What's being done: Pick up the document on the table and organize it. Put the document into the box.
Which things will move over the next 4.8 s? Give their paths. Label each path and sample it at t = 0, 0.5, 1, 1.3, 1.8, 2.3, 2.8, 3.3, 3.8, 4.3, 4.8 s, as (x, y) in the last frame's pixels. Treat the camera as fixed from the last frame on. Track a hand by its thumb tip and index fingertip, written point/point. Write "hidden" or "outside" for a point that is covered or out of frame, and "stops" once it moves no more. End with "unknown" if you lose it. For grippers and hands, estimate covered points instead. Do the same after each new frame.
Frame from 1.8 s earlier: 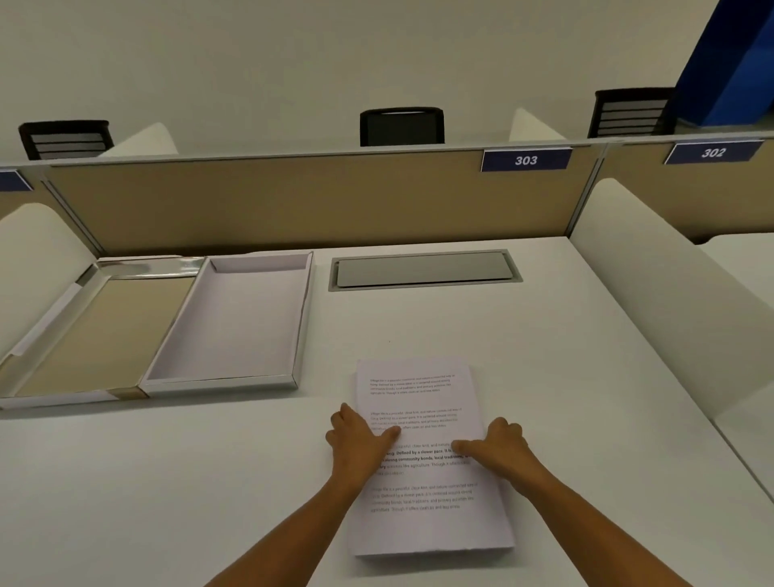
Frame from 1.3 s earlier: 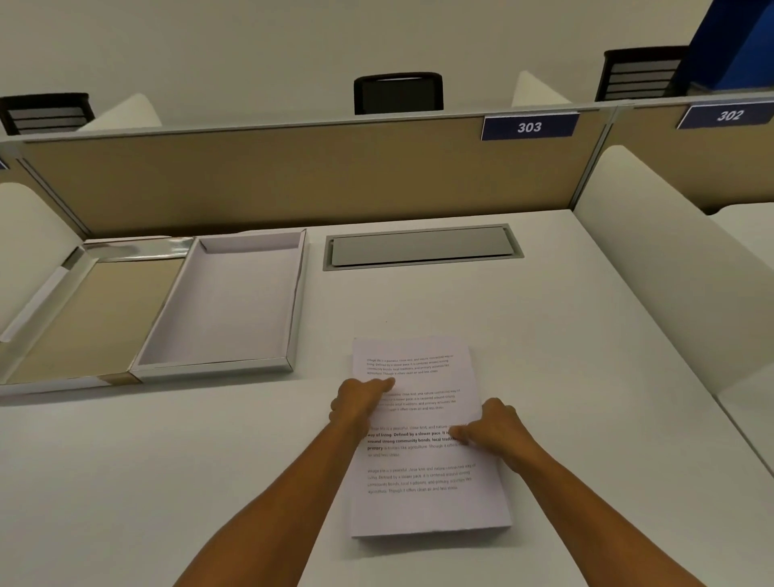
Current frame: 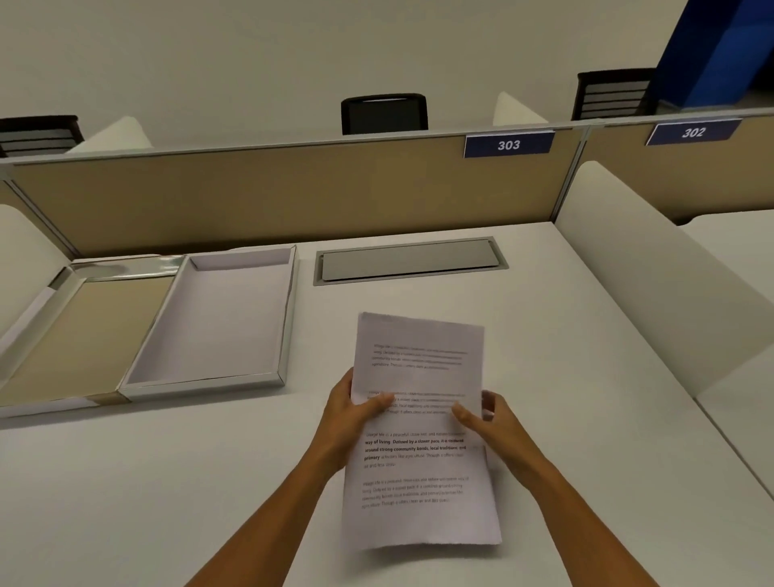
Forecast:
stack of printed paper: (420, 424) (419, 388) (419, 390) (418, 388) (414, 389) (407, 382) (407, 379) (386, 419) (265, 378) (220, 304) (220, 302)
left hand: (393, 396)/(379, 369) (381, 375)/(369, 344) (374, 391)/(360, 360) (371, 390)/(357, 362) (366, 390)/(348, 358) (363, 388)/(343, 355) (357, 400)/(350, 374) (340, 414)/(332, 407) (216, 359)/(225, 364) (177, 293)/(182, 298) (183, 294)/(188, 300)
right hand: (450, 409)/(470, 395) (452, 382)/(455, 369) (470, 389)/(476, 356) (472, 385)/(472, 357) (468, 391)/(472, 361) (461, 392)/(464, 355) (467, 390)/(455, 373) (433, 393)/(428, 396) (319, 346)/(320, 352) (262, 277)/(267, 288) (257, 280)/(261, 288)

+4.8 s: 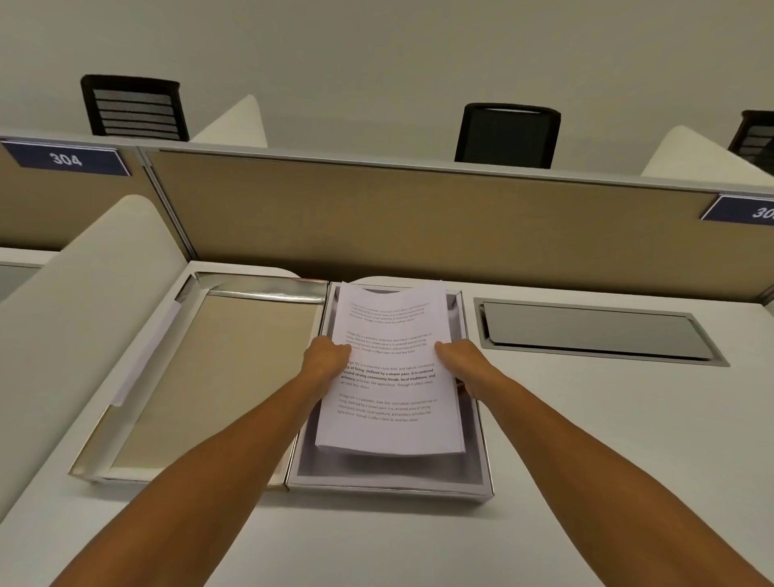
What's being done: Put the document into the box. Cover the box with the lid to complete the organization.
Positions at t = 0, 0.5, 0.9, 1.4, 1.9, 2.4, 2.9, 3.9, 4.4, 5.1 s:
stack of printed paper: (392, 367) (393, 375) (394, 380) (394, 381) (387, 379) (396, 379) stops
left hand: (346, 348)/(345, 352) (350, 356)/(350, 360) (354, 356)/(347, 365) (355, 349)/(343, 365) (378, 405)/(355, 357) (380, 466)/(379, 387) (376, 463)/(382, 391) (309, 385)/(282, 362) (207, 465)/(110, 484) (199, 447)/(135, 442)
right hand: (440, 345)/(438, 353) (442, 360)/(439, 365) (433, 363)/(452, 356) (431, 361)/(440, 364) (407, 343)/(420, 322) (374, 320)/(390, 298) (369, 322)/(390, 317) (374, 317)/(382, 297) (332, 377)/(337, 346) (310, 392)/(319, 355)

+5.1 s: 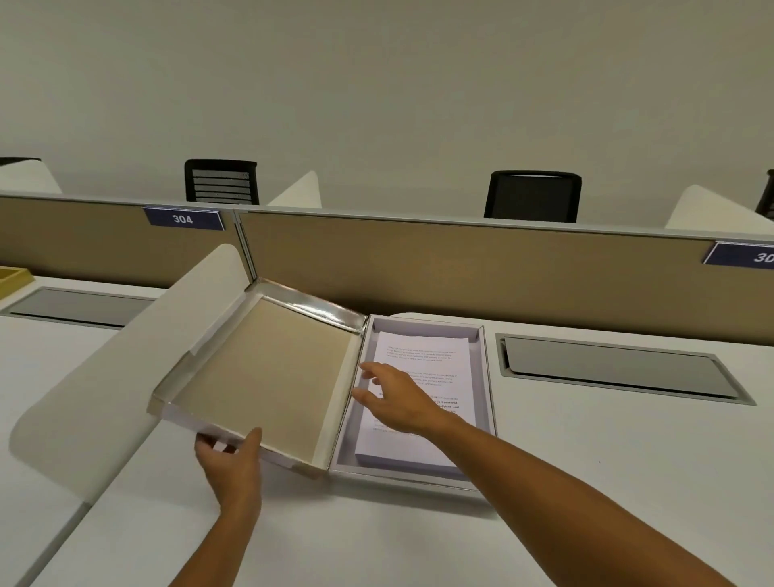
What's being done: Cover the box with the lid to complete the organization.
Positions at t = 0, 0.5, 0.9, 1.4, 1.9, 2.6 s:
gold-edged box lid: (262, 375) (342, 340) (380, 368) (405, 391) (419, 400) (420, 402)
left hand: (263, 428)/(218, 419) (339, 419)/(298, 388) (387, 470)/(370, 413) (337, 407)/(327, 403) (357, 401)/(350, 390) (404, 388)/(384, 354)
right hand: (351, 385)/(358, 361) (362, 317)/(356, 328) (408, 347)/(431, 349) (462, 395)/(487, 388) (480, 422)/(498, 410) (439, 395)/(468, 367)

